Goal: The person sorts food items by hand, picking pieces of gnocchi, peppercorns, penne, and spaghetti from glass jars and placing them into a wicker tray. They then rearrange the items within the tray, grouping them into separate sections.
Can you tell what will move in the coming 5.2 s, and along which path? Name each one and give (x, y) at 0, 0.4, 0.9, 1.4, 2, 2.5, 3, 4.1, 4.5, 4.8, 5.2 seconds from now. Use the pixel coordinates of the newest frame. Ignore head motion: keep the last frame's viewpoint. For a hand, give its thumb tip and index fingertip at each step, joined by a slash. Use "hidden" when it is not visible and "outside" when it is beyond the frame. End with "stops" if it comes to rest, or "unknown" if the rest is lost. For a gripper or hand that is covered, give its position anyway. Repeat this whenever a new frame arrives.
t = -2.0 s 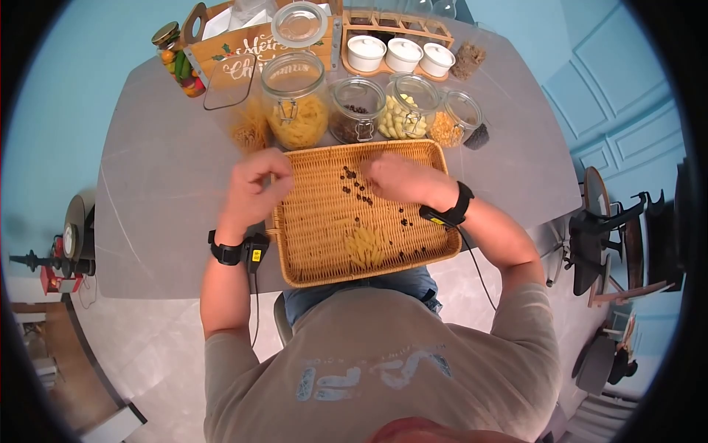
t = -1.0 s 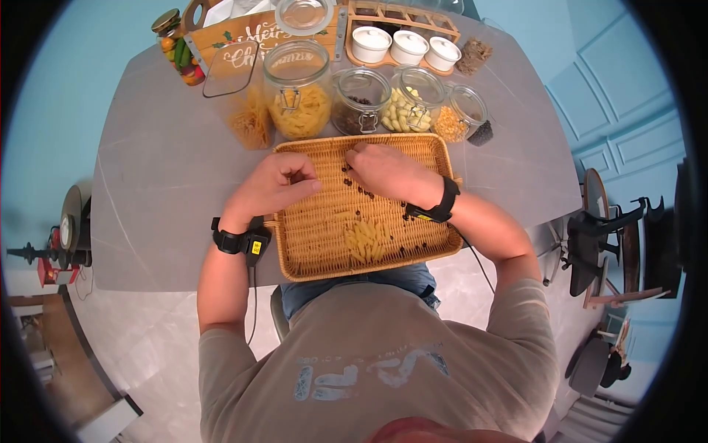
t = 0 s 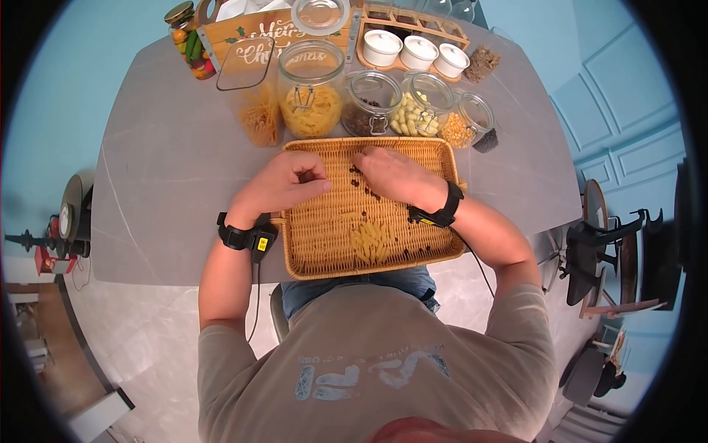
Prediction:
pinch of dark brown beans: (356, 164) (352, 164) (365, 124) hidden hidden hidden hidden hidden hidden hidden hidden
pinch of dark brown beans: (355, 184) (355, 184) (355, 184) (355, 184) (355, 184) (355, 184) (355, 184) (355, 184) (355, 184) (349, 178) (346, 162)
right hand: (367, 173)/(365, 167) (362, 175)/(361, 170) (373, 133)/(372, 125) (387, 150)/(389, 146) (380, 183)/(379, 174) (382, 134)/(382, 131) (366, 157)/(364, 152) (386, 83)/(386, 79) (362, 178)/(361, 176) (360, 182)/(362, 185) (360, 171)/(358, 165)

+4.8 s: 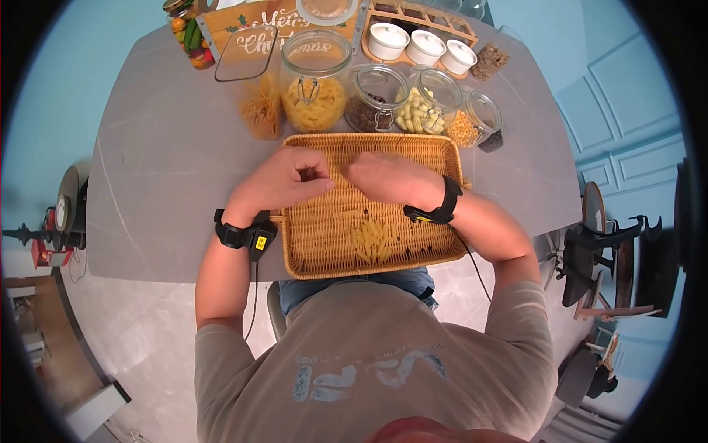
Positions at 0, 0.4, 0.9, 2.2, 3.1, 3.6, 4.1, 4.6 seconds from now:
pinch of dark brown beans: (352, 175) (350, 159) hidden hidden hidden hidden hidden hidden
right hand: (363, 179)/(365, 183) (364, 169)/(362, 162) (388, 79)/(386, 74) (382, 125)/(384, 119) (385, 195)/(387, 191) (387, 195)/(390, 189) (401, 83)/(406, 84) (378, 188)/(378, 178)

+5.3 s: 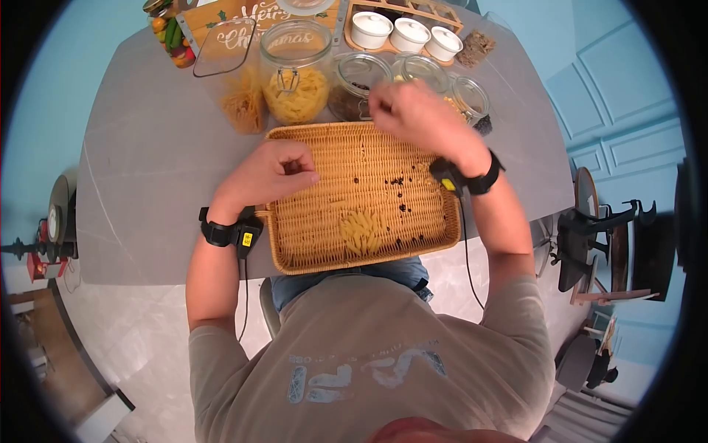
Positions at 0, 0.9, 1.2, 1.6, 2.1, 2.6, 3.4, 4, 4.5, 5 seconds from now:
pinch of black peppercorns: (398, 181) (398, 181) (398, 181) (398, 181) (401, 179) (406, 170) (435, 148) (492, 101) hidden hidden
right hand: (380, 115)/(381, 110) (361, 183)/(362, 178) (359, 136)/(364, 131) (402, 118)/(404, 108) (410, 181)/(409, 177) (413, 171)/(419, 168) (438, 149)/(438, 145) (493, 111)/(491, 106) (418, 167)/(420, 166) (398, 182)/(406, 178)

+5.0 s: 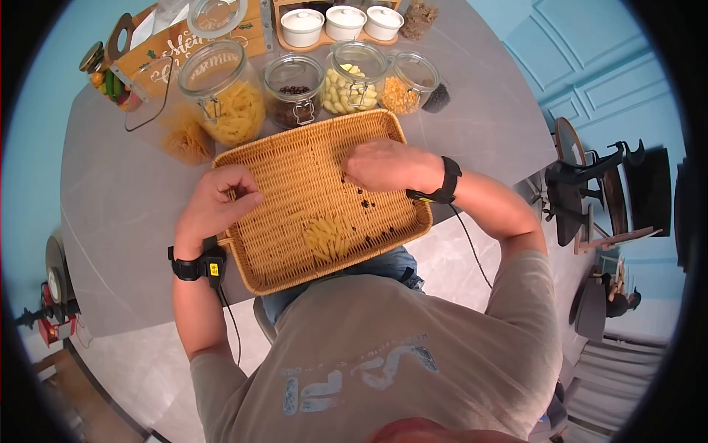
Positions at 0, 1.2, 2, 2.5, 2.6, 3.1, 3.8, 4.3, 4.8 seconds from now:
pinch of black peppercorns: (366, 204) (366, 204) (353, 187) (457, 70) (457, 68) hidden hidden hidden hidden
right hand: (354, 179)/(362, 172) (379, 199)/(384, 191) (365, 194)/(365, 188) (458, 72)/(459, 69) (464, 63)/(465, 60) (372, 169)/(373, 161) (351, 174)/(351, 168) (375, 147)/(378, 138) (448, 71)/(454, 69)

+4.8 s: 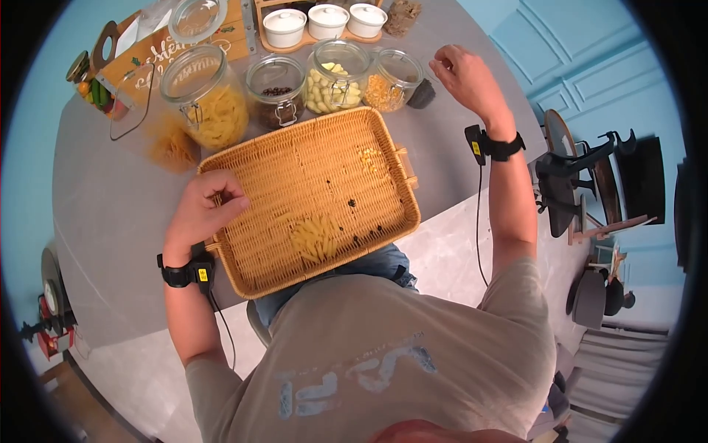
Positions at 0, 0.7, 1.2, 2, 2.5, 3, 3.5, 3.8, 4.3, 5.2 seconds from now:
right hand: (432, 65)/(438, 64) (354, 196)/(356, 188) (355, 200)/(358, 197) (426, 55)/(434, 57) (335, 182)/(334, 177) (351, 169)/(345, 165) (349, 193)/(346, 188) (349, 196)/(348, 191) (440, 56)/(445, 56) (351, 225)/(349, 219)

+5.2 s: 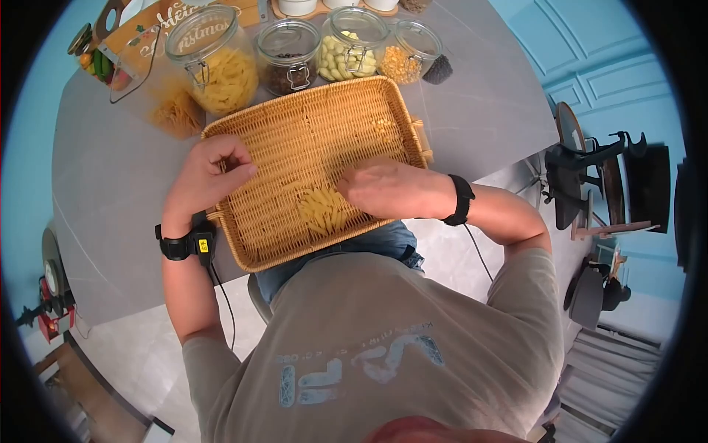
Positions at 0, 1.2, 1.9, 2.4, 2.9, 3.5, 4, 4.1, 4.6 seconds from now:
pinch of black peppercorns: (391, 201) (391, 201) (386, 204) (382, 205) (369, 185) (476, 32) hidden hidden hidden
right hand: (363, 197)/(361, 190) (439, 64)/(435, 56) (397, 197)/(398, 191) (391, 203)/(392, 197) (393, 189)/(392, 188) (478, 34)/(480, 29) (440, 84)/(435, 75) (418, 114)/(413, 108) (387, 123)/(381, 119)

